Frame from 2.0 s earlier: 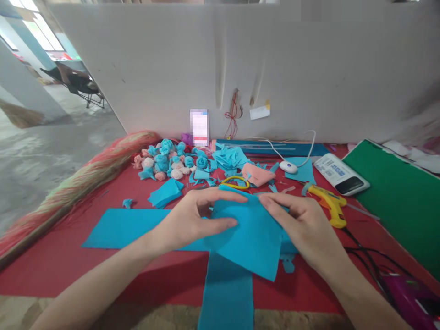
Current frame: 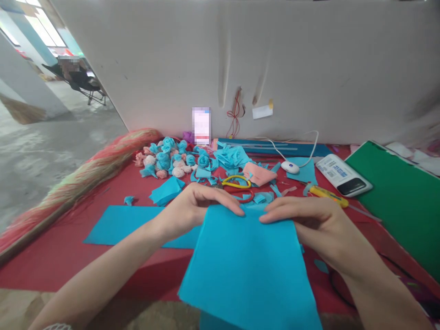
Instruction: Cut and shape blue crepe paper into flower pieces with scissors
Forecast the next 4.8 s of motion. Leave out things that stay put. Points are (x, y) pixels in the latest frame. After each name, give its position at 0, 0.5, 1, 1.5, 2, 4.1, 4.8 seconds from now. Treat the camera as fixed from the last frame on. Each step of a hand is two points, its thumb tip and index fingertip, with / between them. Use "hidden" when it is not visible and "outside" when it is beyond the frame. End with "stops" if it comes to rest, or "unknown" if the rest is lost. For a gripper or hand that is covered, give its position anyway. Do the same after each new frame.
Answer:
blue crepe paper sheet: (249, 266) (251, 253) (250, 236) (240, 251) (213, 237) (255, 209) (258, 237)
left hand: (237, 216)/(243, 215) (208, 218)/(238, 218) (242, 208)/(239, 204) (241, 223)/(234, 228) (216, 206)/(210, 213) (243, 212)/(241, 214) (240, 212)/(245, 203)
right hand: (274, 224)/(262, 225) (278, 207)/(263, 227) (287, 206)/(266, 220) (273, 223)/(256, 236) unknown

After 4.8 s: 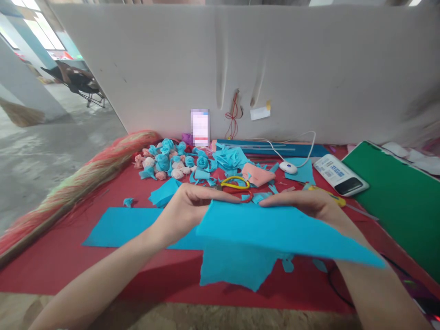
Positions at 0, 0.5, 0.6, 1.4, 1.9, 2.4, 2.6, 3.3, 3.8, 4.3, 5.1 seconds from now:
blue crepe paper sheet: (254, 237) (246, 253) (240, 255) (235, 236) (254, 245) (262, 230) (264, 223) (251, 205) (252, 204) (258, 225) (250, 276)
left hand: (237, 212)/(241, 204) (220, 204)/(238, 207) (228, 211)/(242, 212) (228, 205)/(233, 205) (233, 221)/(240, 231) (238, 204)/(251, 206) (253, 235)/(262, 229) (228, 195)/(202, 216) (232, 207)/(230, 219) (234, 211)/(236, 212) (244, 228)/(252, 234)
right hand: (275, 213)/(261, 207) (289, 215)/(266, 226) (281, 217)/(264, 232) (257, 207)/(251, 208) (251, 208)/(247, 213) (277, 188)/(271, 191) (281, 181)/(274, 181) (270, 208)/(252, 192) (273, 208)/(253, 191) (280, 213)/(268, 219) (265, 226)/(259, 265)

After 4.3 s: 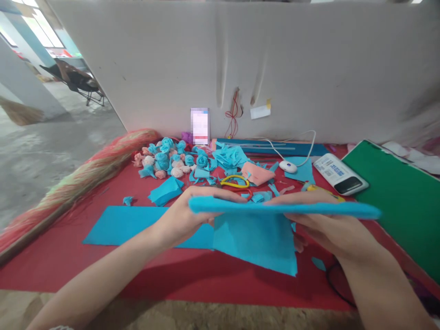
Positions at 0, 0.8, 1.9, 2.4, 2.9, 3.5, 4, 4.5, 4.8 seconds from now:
blue crepe paper sheet: (258, 223) (249, 274) (285, 222) (246, 215) (239, 222) (242, 205) (242, 212) (247, 241) (241, 210)
left hand: (233, 209)/(235, 210) (243, 226)/(251, 232) (225, 238)/(232, 251) (196, 172)/(255, 203) (242, 217)/(245, 207) (237, 196)/(234, 209) (231, 193)/(228, 200) (235, 219)/(235, 213) (227, 189)/(219, 191)
right hand: (280, 211)/(268, 217) (264, 224)/(258, 262) (277, 184)/(274, 189) (281, 232)/(273, 234) (268, 201)/(255, 186) (257, 194)/(260, 200) (255, 193)/(260, 207) (249, 203)/(245, 217) (264, 197)/(246, 191)

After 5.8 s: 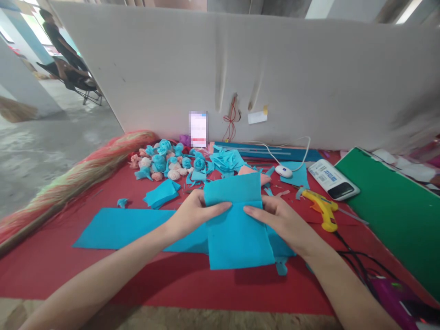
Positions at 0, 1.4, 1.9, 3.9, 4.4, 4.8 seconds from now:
blue crepe paper sheet: (237, 222) (235, 218) (238, 219) (249, 273) (251, 277) (240, 276)
left hand: (232, 204)/(234, 205) (232, 207)/(231, 207) (232, 204)/(228, 213) (217, 216)/(229, 224) (231, 229)/(244, 262) (214, 225)/(231, 255)
right hand: (243, 209)/(236, 211) (241, 209)/(232, 201) (245, 202)/(238, 205) (275, 221)/(259, 223) (258, 217)/(256, 265) (277, 209)/(296, 249)

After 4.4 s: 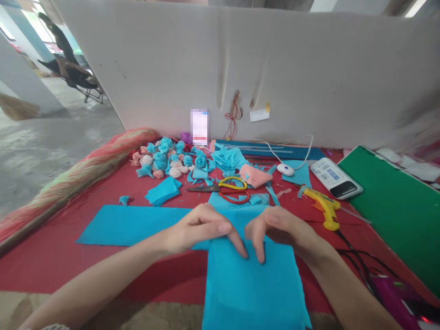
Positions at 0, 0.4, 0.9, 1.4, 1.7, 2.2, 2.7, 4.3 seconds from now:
blue crepe paper sheet: (253, 275) (242, 273) (248, 236) (238, 252) (241, 245) (250, 211) (227, 194) (182, 163)
scissors with red and yellow handles: (219, 188) (219, 188) (219, 188) (219, 188) (219, 188) (219, 188) hidden (238, 177)
left hand: (233, 227)/(246, 259) (216, 222)/(233, 252) (226, 226)/(247, 232) (237, 231)/(249, 243) (234, 229)/(244, 245) (227, 240)/(244, 225) (221, 187)/(218, 193) (183, 164)/(181, 157)
right hand: (260, 215)/(258, 263) (280, 207)/(299, 248) (253, 196)/(260, 212) (240, 213)/(241, 227) (248, 207)/(245, 217) (270, 182)/(270, 197) (254, 187)/(254, 196) (232, 180)/(228, 176)

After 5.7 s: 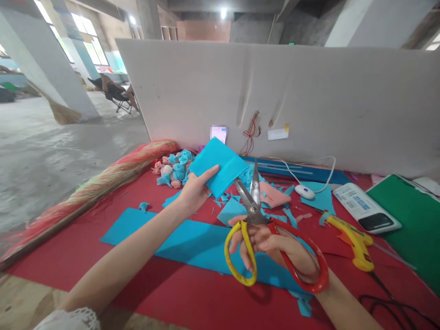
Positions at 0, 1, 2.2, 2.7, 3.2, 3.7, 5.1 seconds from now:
blue crepe paper sheet: (219, 167) (222, 175) (223, 181) (226, 187) (230, 196) (231, 202) (232, 189)
scissors with red and yellow handles: (258, 223) (261, 224) (256, 229) (258, 235) (261, 237) (261, 235) (246, 230)
left hand: (219, 166)/(219, 159) (223, 176)/(219, 158) (221, 184)/(220, 163) (224, 188)/(225, 169) (228, 198)/(231, 184) (228, 204)/(233, 190) (232, 190)/(231, 175)
right hand: (259, 247)/(236, 228) (252, 231)/(237, 235) (244, 237)/(235, 241) (245, 230)/(234, 241) (248, 232)/(235, 244) (249, 231)/(247, 270) (303, 226)/(323, 256)

